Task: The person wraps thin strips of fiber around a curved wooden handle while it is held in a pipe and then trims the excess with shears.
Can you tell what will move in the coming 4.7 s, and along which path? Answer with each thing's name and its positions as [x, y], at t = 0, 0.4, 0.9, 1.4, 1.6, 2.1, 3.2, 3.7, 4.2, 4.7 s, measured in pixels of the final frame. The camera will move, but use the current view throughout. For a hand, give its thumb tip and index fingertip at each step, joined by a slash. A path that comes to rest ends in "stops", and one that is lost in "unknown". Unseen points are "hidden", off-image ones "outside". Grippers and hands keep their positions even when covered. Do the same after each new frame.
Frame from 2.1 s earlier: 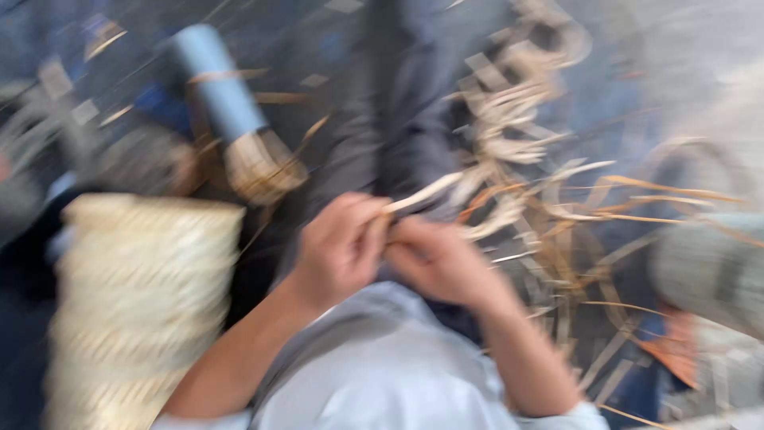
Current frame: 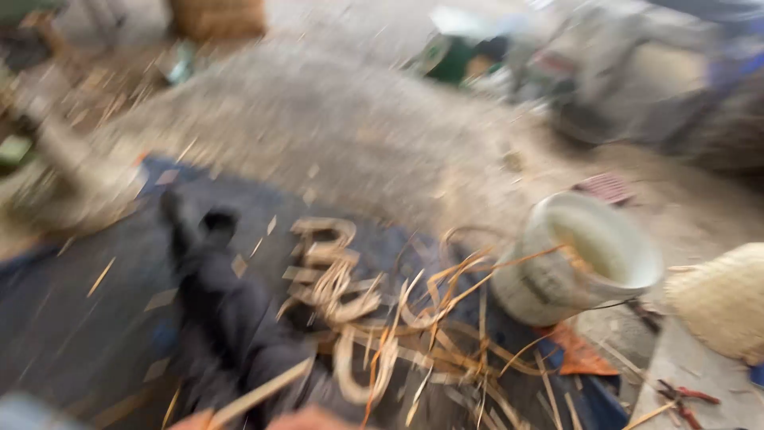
curved wooden handle: hidden outside outside [235, 428] outside outside outside outside outside outside
thin orange fiber strip: hidden [266, 410] [276, 387] outside outside [256, 417] [244, 417] [287, 405] [283, 413] [252, 418]
right hand: [289, 358]/[280, 367] [294, 418]/outside [274, 373]/[274, 376] outside outside [284, 426]/[281, 421] [275, 428]/[268, 415] [305, 401]/[286, 408] [297, 421]/[296, 423] [247, 406]/[240, 399]

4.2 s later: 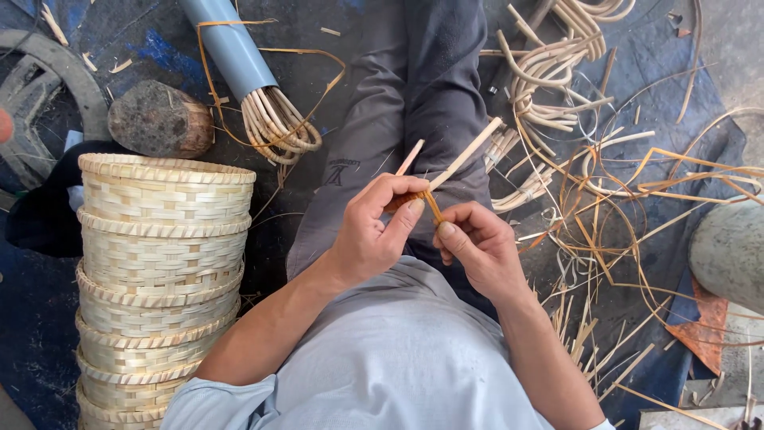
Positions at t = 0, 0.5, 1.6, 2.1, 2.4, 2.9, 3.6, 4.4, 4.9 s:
curved wooden handle: [406, 201] [387, 233] [415, 187] [398, 218] [395, 211] [374, 239] [369, 226] [376, 240] [381, 217]
thin orange fiber strip: [434, 209] [425, 201] [441, 186] [425, 216] [412, 216] [409, 224] [407, 197] [405, 215] [401, 222]
left hand: [416, 202]/[423, 184] [401, 223]/[416, 218] [420, 196]/[430, 171] [405, 217]/[422, 204] [399, 215]/[405, 201] [388, 232]/[400, 227] [376, 213]/[388, 209] [384, 238]/[395, 230] [385, 210]/[394, 205]
right hand: [444, 227]/[439, 225] [425, 185]/[426, 175] [456, 191]/[449, 197] [433, 224]/[430, 219] [423, 246]/[424, 236] [436, 215]/[426, 215] [416, 182]/[414, 186] [410, 193]/[413, 188] [419, 255]/[426, 242]

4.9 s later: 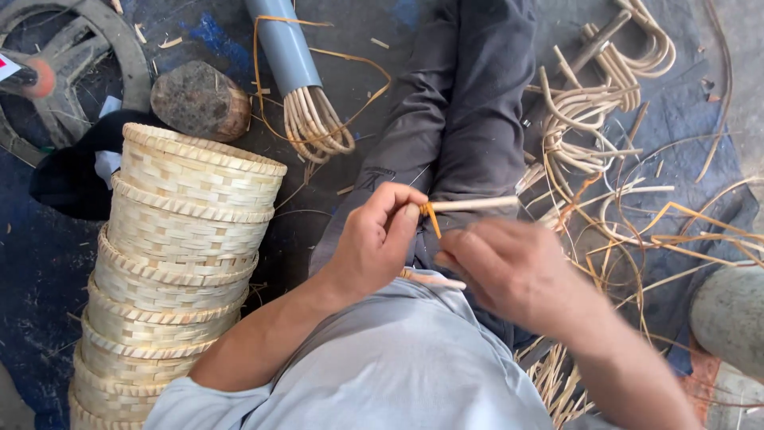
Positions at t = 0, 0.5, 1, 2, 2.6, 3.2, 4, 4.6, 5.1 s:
curved wooden handle: [408, 215] [414, 228] [428, 219] [436, 173] [411, 186] [427, 213] [414, 211] [432, 239] [435, 236]
thin orange fiber strip: [433, 222] [440, 216] [460, 217] [504, 133] [482, 141] [497, 187] [460, 161] [482, 206] [486, 214]
left hand: [414, 209]/[422, 205] [424, 220]/[429, 221] [432, 232]/[439, 213] [442, 169]/[450, 161] [421, 186]/[429, 177] [437, 214]/[442, 202] [424, 200]/[439, 194] [455, 213]/[466, 223] [434, 235]/[447, 225]
right hand: [447, 256]/[456, 245] [450, 211]/[445, 201] [491, 227]/[483, 210] [520, 317]/[526, 314] [459, 332]/[459, 327] [521, 301]/[540, 271] [517, 335]/[527, 329] [476, 201]/[476, 200] [484, 202]/[482, 202]

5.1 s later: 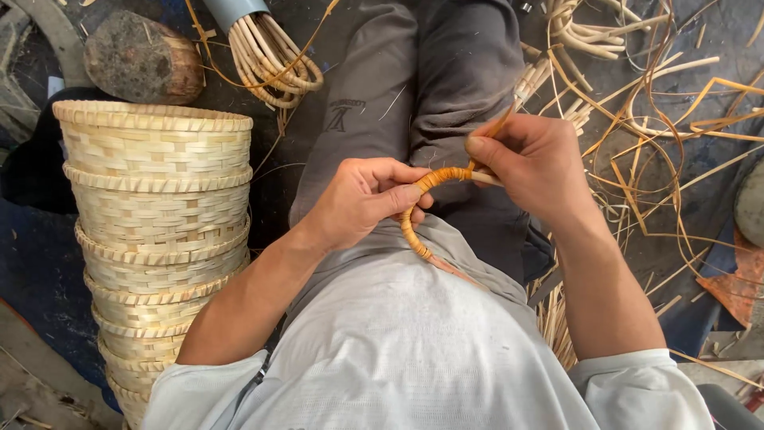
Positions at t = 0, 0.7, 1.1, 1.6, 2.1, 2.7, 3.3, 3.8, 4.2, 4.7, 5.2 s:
curved wooden handle: [418, 191] [423, 198] [420, 198] [419, 199] [424, 205] [428, 206] [427, 204] [421, 204] stops
thin orange fiber strip: [477, 155] [457, 189] [459, 185] [453, 189] [465, 200] [472, 203] [470, 200] [455, 199] [455, 194] [445, 205] [449, 193]
left hand: [415, 190]/[432, 175] [438, 188]/[453, 184] [437, 186]/[452, 180] [437, 188]/[453, 182] [439, 198]/[456, 193] [442, 202]/[460, 194] [441, 198]/[460, 192] [437, 195]/[453, 190] [433, 193]/[447, 190] [435, 203]/[448, 199] [437, 197]/[445, 191]
right hand: [473, 141]/[472, 141] [480, 160]/[482, 144] [458, 201]/[465, 160] [469, 197]/[464, 174] [486, 192]/[479, 193] [499, 193]/[494, 195] [492, 190]/[483, 179] [469, 199]/[472, 186] [457, 205]/[466, 169] [459, 203]/[466, 193] [461, 177]/[464, 182]

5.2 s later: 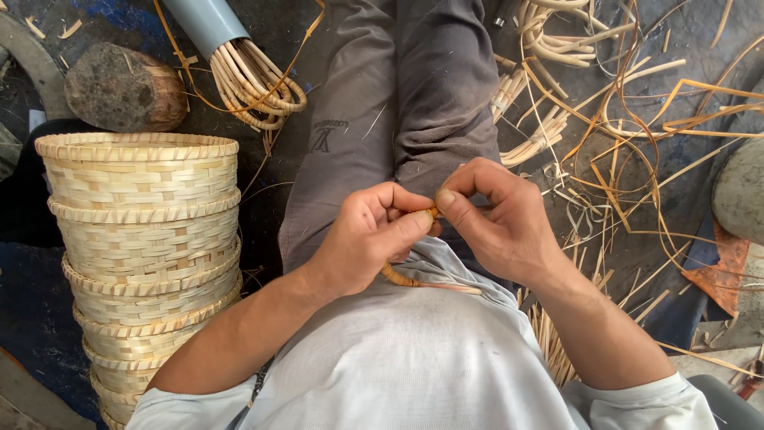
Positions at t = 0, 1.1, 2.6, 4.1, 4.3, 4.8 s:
curved wooden handle: [403, 227] [405, 216] [405, 185] [436, 244] [435, 243] [432, 250]
thin orange fiber strip: [434, 213] [439, 210] [410, 172] [415, 262] stops
left hand: [422, 218]/[431, 210] [427, 225]/[425, 194] [410, 213]/[411, 192] [390, 261]/[406, 262] stops
right hand: [445, 197]/[448, 201] [453, 222]/[454, 224] [427, 198]/[423, 180] [427, 267]/[426, 256] [423, 268]/[421, 259] [425, 255]/[425, 254]

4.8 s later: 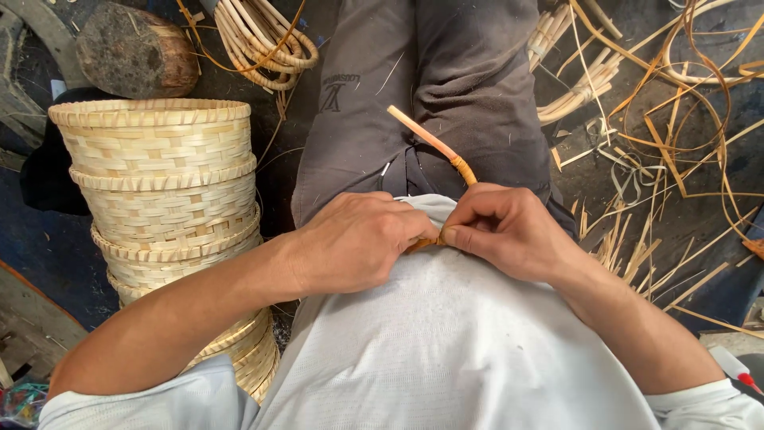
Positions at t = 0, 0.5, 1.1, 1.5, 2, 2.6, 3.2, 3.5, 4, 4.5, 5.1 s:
curved wooden handle: [454, 232] [456, 231] [463, 229] [475, 222] [467, 249] [477, 255] [473, 269] [478, 213] [471, 197] [448, 191] [416, 189]
thin orange fiber strip: [430, 241] [428, 239] [443, 237] [460, 234] [435, 261] [476, 207] [474, 221] [478, 205] [475, 183] [448, 181] hidden
left hand: [406, 240]/[428, 241] [411, 239]/[422, 234] [439, 251]/[431, 237] [434, 265]/[435, 240] [429, 277]/[424, 262] [425, 270]/[427, 262] [435, 286]/[425, 276] [452, 226]/[433, 166] [480, 219]/[460, 171] [442, 193]/[440, 158] [381, 100]/[390, 146]
right hand: [447, 236]/[447, 235] [444, 240]/[445, 238] [455, 232]/[459, 236] [477, 226]/[480, 230] [458, 267]/[468, 261] [461, 284]/[485, 266] [453, 291]/[492, 281] [494, 209]/[488, 215] [508, 189]/[487, 192] [455, 186]/[460, 197] [400, 201]/[424, 204]

